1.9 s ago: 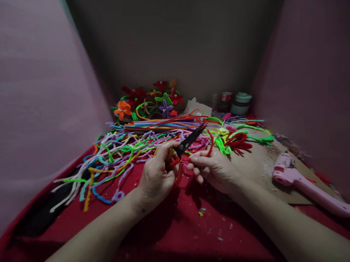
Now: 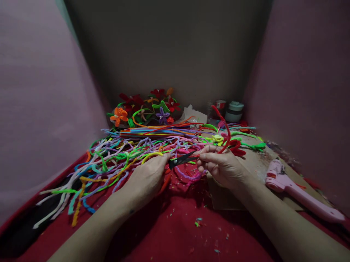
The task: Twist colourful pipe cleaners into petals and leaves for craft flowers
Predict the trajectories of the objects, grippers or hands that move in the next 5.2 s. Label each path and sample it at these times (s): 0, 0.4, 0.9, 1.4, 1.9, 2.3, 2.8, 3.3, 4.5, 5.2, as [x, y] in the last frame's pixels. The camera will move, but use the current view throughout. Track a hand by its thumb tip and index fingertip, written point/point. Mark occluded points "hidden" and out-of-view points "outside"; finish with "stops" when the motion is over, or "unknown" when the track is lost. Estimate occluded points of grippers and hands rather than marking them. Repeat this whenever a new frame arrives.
scissors with red and yellow handles: [172, 163] [173, 164] [174, 164] [174, 165] [174, 166] [174, 165] [174, 166] [157, 152] [176, 166] [175, 166]
left hand: [163, 170]/[171, 157] [163, 171]/[173, 157] [165, 171]/[174, 161] [168, 172]/[176, 162] [164, 172]/[175, 160] [164, 173]/[173, 164] [165, 174]/[173, 167] [178, 163]/[169, 151] [169, 176]/[175, 161] [168, 174]/[175, 163]
right hand: [201, 157]/[203, 155] [200, 157]/[204, 156] [200, 155]/[203, 154] [199, 156]/[202, 157] [199, 157]/[201, 156] [199, 156]/[199, 155] [198, 158]/[199, 157] [194, 163]/[193, 162] [198, 158]/[197, 157] [197, 157]/[197, 158]

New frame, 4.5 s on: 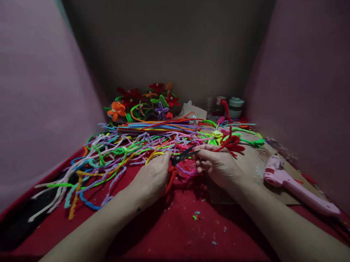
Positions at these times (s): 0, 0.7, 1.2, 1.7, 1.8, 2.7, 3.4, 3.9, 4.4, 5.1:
scissors with red and yellow handles: [174, 161] [173, 161] [175, 162] [175, 162] [175, 162] [174, 162] [174, 162] [175, 162] [173, 161] [153, 147]
red pipe cleaner: [230, 135] [225, 134] [224, 135] [223, 136] [223, 136] [223, 135] [221, 135] [222, 135] [223, 134] [220, 167]
left hand: [167, 171]/[174, 156] [166, 168]/[174, 158] [168, 169]/[173, 163] [168, 169]/[174, 161] [167, 169]/[173, 162] [168, 168]/[174, 160] [168, 169]/[174, 161] [167, 168]/[174, 164] [165, 168]/[171, 163] [178, 158]/[167, 146]
right hand: [196, 152]/[196, 151] [196, 152]/[196, 153] [196, 153]/[200, 152] [195, 155]/[199, 155] [195, 155]/[199, 155] [194, 156]/[196, 154] [194, 154]/[195, 154] [195, 155]/[196, 154] [195, 154]/[197, 154] [184, 164]/[183, 168]

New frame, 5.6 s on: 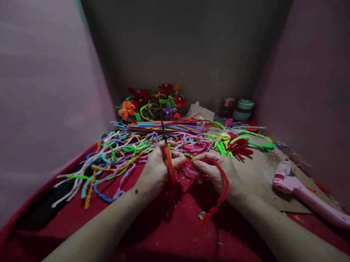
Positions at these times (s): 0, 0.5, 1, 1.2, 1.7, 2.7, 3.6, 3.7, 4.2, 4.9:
scissors with red and yellow handles: [166, 146] [167, 145] [169, 144] [163, 144] [165, 145] [181, 161] [181, 163] [181, 163] [180, 162] [169, 164]
red pipe cleaner: [224, 173] [221, 172] [221, 174] [219, 161] [228, 157] [239, 137] [237, 137] [237, 137] [237, 137] [250, 137]
left hand: [186, 158]/[176, 146] [186, 158]/[176, 147] [186, 157]/[177, 148] [182, 156]/[175, 145] [182, 155]/[177, 148] [173, 169]/[180, 157] [173, 169]/[180, 158] [174, 170]/[181, 157] [171, 167]/[176, 163] [169, 167]/[172, 162]
right hand: [193, 162]/[194, 164] [192, 163]/[193, 164] [191, 165]/[192, 165] [195, 160]/[192, 162] [197, 159]/[194, 161] [205, 154]/[200, 155] [205, 152]/[202, 156] [205, 153]/[202, 156] [205, 152]/[203, 157] [210, 148]/[212, 150]

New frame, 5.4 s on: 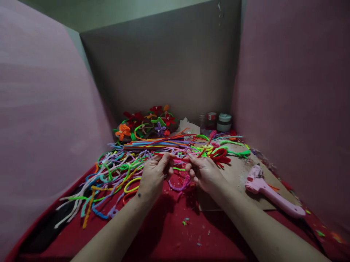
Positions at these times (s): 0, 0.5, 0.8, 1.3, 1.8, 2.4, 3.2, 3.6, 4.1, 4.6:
red pipe cleaner: [180, 158] [176, 158] [169, 155] [163, 156] [166, 157] [168, 157] stops
left hand: [172, 154]/[175, 158] [185, 156]/[183, 156] [172, 146]/[174, 152] [166, 146]/[169, 153] [172, 159]/[171, 163] [174, 159]/[175, 160] [175, 160]/[174, 165] [176, 161]/[173, 168] [178, 162]/[170, 171] [177, 163]/[171, 170]
right hand: [189, 156]/[187, 162] [177, 177]/[175, 181] [174, 165]/[172, 166] [167, 169]/[168, 171] [173, 165]/[170, 169] [171, 173]/[171, 173] [175, 169]/[174, 170] stops

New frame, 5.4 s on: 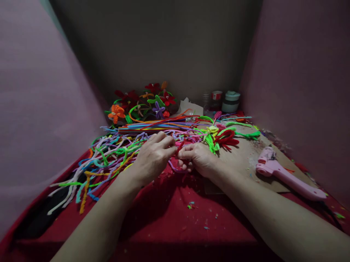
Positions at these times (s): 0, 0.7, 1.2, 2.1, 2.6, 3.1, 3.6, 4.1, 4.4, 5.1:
red pipe cleaner: [177, 151] [174, 151] [169, 144] [170, 145] [171, 152] [172, 149] [177, 145] [177, 145] stops
left hand: [176, 154]/[175, 157] [174, 151]/[172, 158] [174, 151]/[172, 152] [171, 147]/[166, 153] [172, 149]/[168, 155] [171, 148]/[172, 151] [176, 153]/[173, 156] [176, 147]/[175, 149] [179, 150]/[176, 151] [179, 153]/[178, 155]
right hand: [178, 157]/[181, 160] [177, 154]/[175, 159] [176, 152]/[175, 157] [175, 149]/[170, 146] [173, 154]/[175, 163] [175, 153]/[176, 158] [180, 146]/[182, 150] [179, 149]/[182, 152] [180, 150]/[182, 152] [181, 152]/[183, 153]

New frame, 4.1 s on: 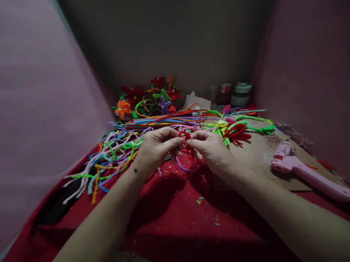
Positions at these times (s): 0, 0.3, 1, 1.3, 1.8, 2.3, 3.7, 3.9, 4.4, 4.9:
left hand: [185, 140]/[183, 142] [188, 143]/[184, 144] [188, 146]/[186, 149] [187, 145]/[186, 147] [189, 147]/[185, 151] [191, 146]/[186, 150] [193, 151]/[188, 147] [192, 146]/[188, 147] [185, 141]/[182, 141] [188, 144]/[186, 143]
right hand: [187, 142]/[191, 145] [188, 144]/[191, 146] [189, 145]/[191, 147] [190, 145]/[191, 145] [188, 144]/[192, 145] [189, 146]/[192, 148] [190, 138]/[194, 139] [190, 137]/[195, 139] [185, 145]/[188, 149] [190, 135]/[193, 137]

